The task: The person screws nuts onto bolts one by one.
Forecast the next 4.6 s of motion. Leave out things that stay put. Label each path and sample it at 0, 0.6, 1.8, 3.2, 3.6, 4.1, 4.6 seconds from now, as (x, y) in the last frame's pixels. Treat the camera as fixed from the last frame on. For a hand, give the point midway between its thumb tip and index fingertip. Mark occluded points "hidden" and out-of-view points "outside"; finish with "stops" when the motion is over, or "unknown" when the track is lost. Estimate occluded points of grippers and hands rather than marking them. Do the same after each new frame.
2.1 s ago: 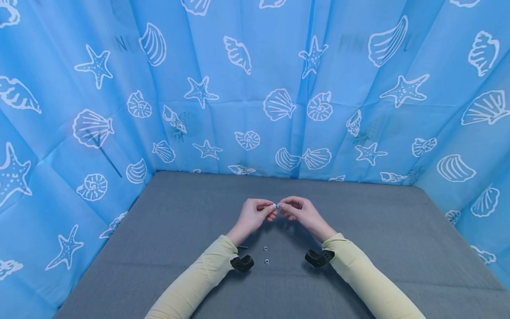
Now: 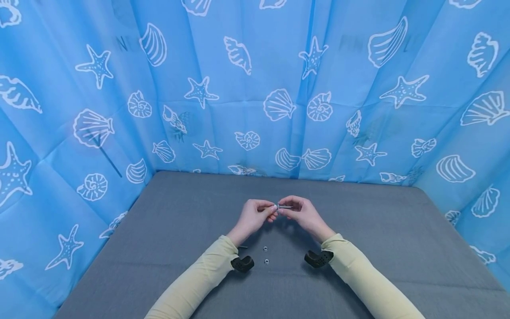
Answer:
left hand: (282, 207) (281, 207) (282, 208) (281, 205) (281, 207) (280, 205) (261, 209)

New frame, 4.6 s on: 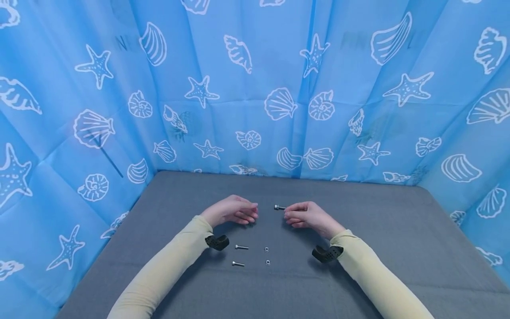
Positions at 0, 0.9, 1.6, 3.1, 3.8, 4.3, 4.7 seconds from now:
medium silver bolt: (241, 247) (241, 247) (241, 247) (248, 234) (271, 212) stops
medium silver hex nut: (267, 249) (267, 249) (267, 249) (270, 234) (280, 211) stops
left hand: (262, 209) (240, 233) (243, 245) (250, 235) (270, 213) stops
right hand: (291, 214) (275, 239) (271, 250) (276, 235) (285, 212) stops

